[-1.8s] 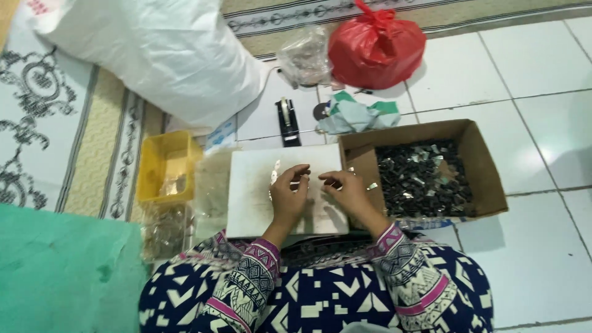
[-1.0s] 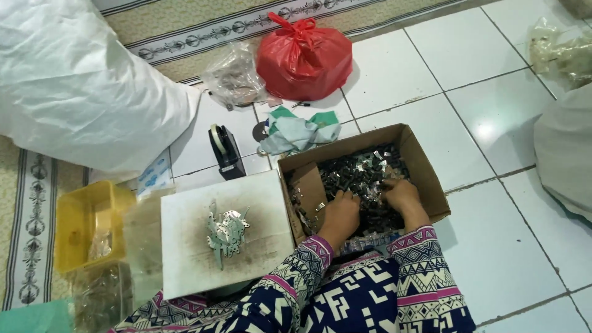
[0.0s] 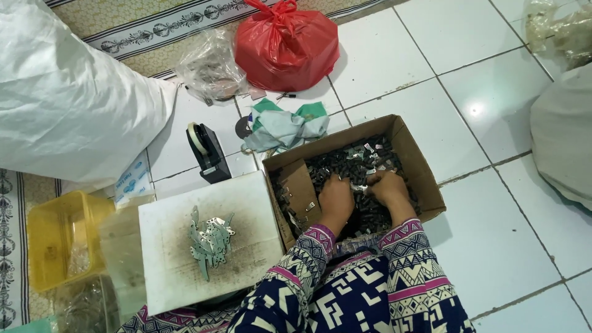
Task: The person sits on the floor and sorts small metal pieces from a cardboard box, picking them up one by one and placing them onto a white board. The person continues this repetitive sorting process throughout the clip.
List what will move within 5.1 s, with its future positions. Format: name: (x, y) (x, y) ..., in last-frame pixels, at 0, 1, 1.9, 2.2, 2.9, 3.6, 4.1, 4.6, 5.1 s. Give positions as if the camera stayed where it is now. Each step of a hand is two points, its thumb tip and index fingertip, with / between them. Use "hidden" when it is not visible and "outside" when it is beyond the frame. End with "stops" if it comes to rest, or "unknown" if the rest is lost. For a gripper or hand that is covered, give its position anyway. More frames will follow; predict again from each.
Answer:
small bunch of flat silver metal pieces: hidden hidden (334, 181) (344, 197) (335, 184) (348, 192) (347, 192) (346, 190) (341, 189)
left hand: (345, 191)/(344, 187) (337, 193)/(339, 184) (330, 168)/(339, 168) (343, 190)/(348, 199) (333, 178)/(341, 185) (345, 183)/(350, 177) (345, 181)/(350, 175) (344, 182)/(350, 176) (340, 182)/(344, 173)
right hand: (370, 189)/(368, 183) (357, 187)/(357, 179) (365, 188)/(367, 184) (364, 206)/(369, 196) (370, 214)/(371, 213) (372, 178)/(376, 169) (363, 197)/(364, 191) (379, 190)/(374, 183) (371, 200)/(368, 197)

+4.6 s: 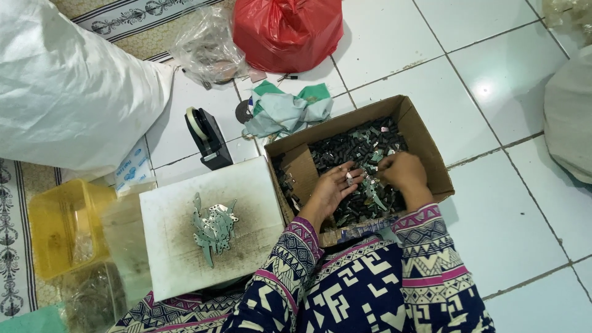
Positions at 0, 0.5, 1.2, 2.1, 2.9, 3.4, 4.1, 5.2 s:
small bunch of flat silver metal pieces: (349, 178) (343, 177) (363, 179) (345, 175) (330, 173) (321, 173) (322, 174) (300, 208)
left hand: (347, 169)/(352, 162) (342, 169)/(346, 160) (365, 185)/(356, 169) (349, 183)/(342, 172) (331, 175)/(328, 164) (322, 174)/(319, 164) (323, 175)/(319, 166) (304, 211)/(301, 200)
right hand: (383, 176)/(378, 170) (374, 188)/(371, 184) (370, 176)/(372, 166) (374, 172)/(379, 164) (369, 177)/(369, 169) (371, 179)/(367, 176) (348, 192)/(341, 183) (352, 172)/(354, 162)

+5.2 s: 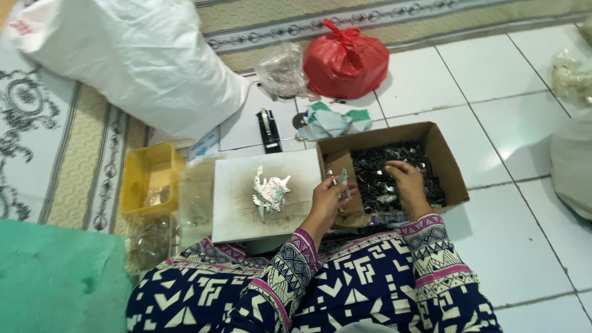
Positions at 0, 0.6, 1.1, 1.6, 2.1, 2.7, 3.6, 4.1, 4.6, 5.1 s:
small bunch of flat silver metal pieces: (342, 181) (271, 199) (259, 196) hidden hidden hidden hidden hidden hidden hidden
small bunch of flat silver metal pieces: hidden hidden hidden hidden hidden hidden hidden hidden (381, 176) (366, 175)
left hand: (346, 182)/(342, 178) (265, 201)/(267, 195) (252, 195)/(250, 188) (254, 185)/(258, 180) (362, 190)/(365, 187) (373, 198)/(377, 189) (376, 184)/(381, 167) (379, 181)/(381, 181) (384, 176)/(383, 175) (370, 168)/(368, 167)
right hand: (385, 166)/(387, 161) (284, 201)/(286, 187) (265, 199)/(264, 187) (294, 196)/(290, 185) (394, 203)/(392, 200) (400, 195)/(393, 185) (410, 173)/(411, 163) (399, 177)/(396, 171) (408, 173)/(409, 164) (387, 182)/(399, 160)

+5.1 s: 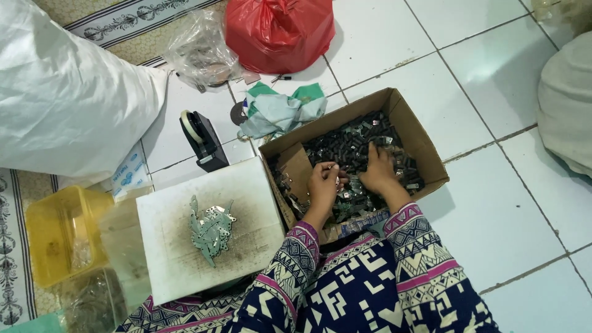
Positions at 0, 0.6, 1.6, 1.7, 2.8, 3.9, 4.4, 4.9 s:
left hand: (337, 167)/(335, 165) (339, 173)/(333, 161) (338, 175)/(332, 163) (338, 175)/(332, 163) (345, 166)/(340, 157) (339, 171)/(335, 163) (334, 179)/(330, 167) (337, 188)/(328, 170)
right hand: (360, 174)/(371, 144) (357, 139)/(352, 124) (350, 143)/(351, 133) (349, 145)/(349, 138) (388, 142)/(389, 136) (370, 155)/(360, 143) (378, 162)/(375, 152) (372, 153)/(377, 137)

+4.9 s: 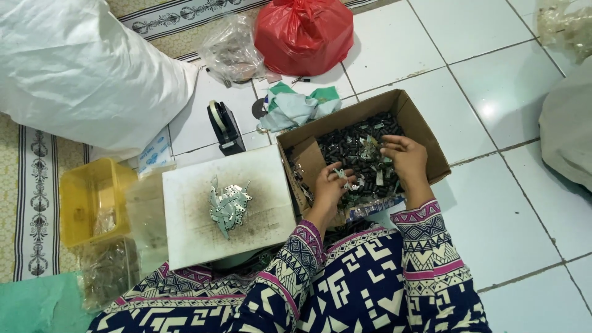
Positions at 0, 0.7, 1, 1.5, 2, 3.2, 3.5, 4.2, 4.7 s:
small bunch of flat silver metal pieces: (340, 174) (351, 179) (347, 177) (345, 176) (352, 181) (333, 175) (332, 176) (232, 227) (223, 218)
left hand: (345, 180)/(338, 163) (352, 183)/(348, 169) (348, 181)/(345, 169) (346, 180)/(344, 169) (357, 189)/(357, 181) (339, 180)/(329, 167) (336, 183)/(328, 166) (235, 239)/(227, 218) (216, 219)/(212, 203)
right hand: (380, 149)/(386, 135) (376, 160)/(380, 152) (382, 173)/(391, 161) (361, 160)/(363, 137) (389, 178)/(387, 169) (368, 180)/(374, 159) (378, 149)/(388, 141) (233, 225)/(238, 211) (235, 217)/(233, 203)

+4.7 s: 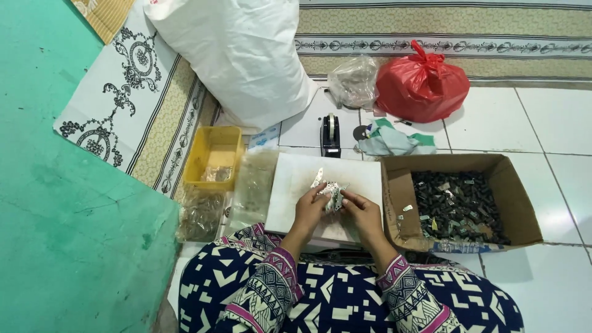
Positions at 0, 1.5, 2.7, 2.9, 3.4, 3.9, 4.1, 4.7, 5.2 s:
pile of flat silver metal plates: (330, 196) (316, 199) stops
left hand: (330, 195)/(325, 184) (454, 230)/(458, 221) (449, 210)/(447, 206) (443, 204)/(442, 201) (433, 228)/(432, 229) (445, 204)/(447, 202) (438, 193)/(440, 190) (442, 212)/(441, 213) (420, 197)/(421, 195)
right hand: (340, 201)/(340, 190) (468, 224)/(474, 223) (486, 220)/(486, 214) (466, 214)/(475, 204) (446, 226)/(450, 223) (458, 201)/(465, 192) (473, 206)/(479, 198) (443, 222)/(440, 216) (446, 205)/(443, 199)

